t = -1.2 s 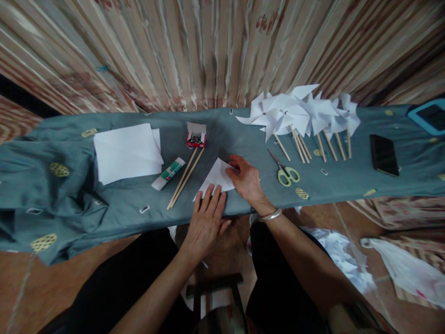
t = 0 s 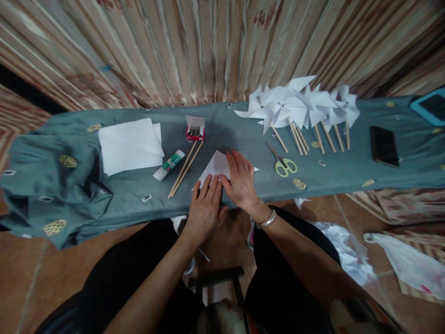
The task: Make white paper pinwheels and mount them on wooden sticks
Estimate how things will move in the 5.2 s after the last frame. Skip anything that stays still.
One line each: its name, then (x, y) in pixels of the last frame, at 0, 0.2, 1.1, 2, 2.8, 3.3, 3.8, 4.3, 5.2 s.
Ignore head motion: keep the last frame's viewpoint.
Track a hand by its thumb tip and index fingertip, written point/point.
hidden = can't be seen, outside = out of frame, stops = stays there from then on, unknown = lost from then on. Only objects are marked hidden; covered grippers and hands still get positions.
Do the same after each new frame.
white square paper sheet: (219, 170) (220, 170) (222, 171) (227, 169) (234, 184) (232, 183) (229, 180) (225, 182) (222, 181)
left hand: (224, 204)/(222, 182) (223, 204)/(222, 182) (209, 202)/(202, 178) (227, 191)/(236, 182) (220, 202)/(227, 200) (220, 202)/(224, 198) (211, 193)/(212, 180) (210, 194)/(209, 181) (206, 194)/(206, 181)
right hand: (221, 172)/(225, 154) (233, 173)/(237, 154) (238, 175)/(240, 163) (243, 193)/(238, 190) (255, 188)/(244, 184) (252, 190)/(245, 188) (244, 177)/(242, 170) (240, 172)/(238, 165) (237, 171)/(235, 162)

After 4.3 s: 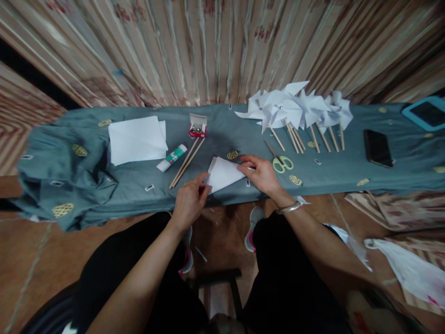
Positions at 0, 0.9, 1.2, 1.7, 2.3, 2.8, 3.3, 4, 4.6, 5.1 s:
left hand: (209, 186)/(209, 174) (206, 186)/(206, 174) (206, 185)/(209, 176) (206, 186)/(210, 180) (207, 182)/(209, 184) (209, 182)/(210, 184) (209, 182)/(210, 183) (219, 191)/(222, 175) (217, 201)/(220, 179) (213, 199)/(227, 183)
right hand: (238, 167)/(237, 161) (236, 166)/(234, 158) (236, 166)/(234, 158) (236, 166)/(234, 159) (236, 165)/(235, 158) (230, 171)/(223, 169) (218, 191)/(216, 173) (221, 190)/(216, 173) (221, 203)/(218, 177) (230, 201)/(240, 172)

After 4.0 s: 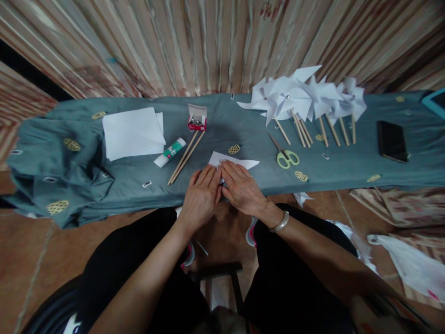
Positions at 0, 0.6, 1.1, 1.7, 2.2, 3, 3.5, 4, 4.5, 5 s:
white square paper sheet: (224, 167) (225, 168) (226, 170) (221, 172) (221, 171) (221, 173) (220, 171) (219, 146) (225, 143) (230, 145)
left hand: (219, 187)/(223, 171) (217, 198)/(220, 175) (213, 196)/(228, 179) (189, 208)/(205, 188) (193, 223)/(196, 209) (184, 198)/(185, 198) (203, 166)/(199, 154) (206, 154)/(204, 150) (212, 156)/(211, 157) (219, 156)/(217, 157)
right hand: (222, 186)/(217, 168) (222, 199)/(218, 173) (231, 198)/(242, 167) (236, 195)/(247, 165) (238, 194)/(250, 164) (242, 187)/(251, 159) (223, 162)/(223, 141) (240, 155)/(232, 155) (258, 144)/(251, 143) (253, 148)/(249, 153)

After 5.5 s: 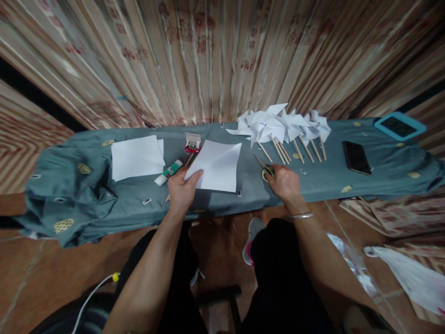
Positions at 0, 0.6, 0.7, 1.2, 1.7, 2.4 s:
white square paper sheet: (216, 166) (206, 163) (205, 161) (204, 151) (195, 128) (203, 138)
green-handled scissors: (266, 170) (256, 176) (255, 179) (254, 174) (251, 169) (234, 185)
left hand: (201, 171)/(199, 171) (191, 167)/(187, 162) (190, 166)/(186, 160) (189, 162)/(184, 160) (182, 144)/(176, 142) (188, 147)/(182, 147)
right hand: (268, 174)/(271, 169) (261, 183)/(260, 177) (259, 185)/(259, 181) (255, 181)/(255, 176) (251, 171)/(246, 170) (235, 198)/(225, 187)

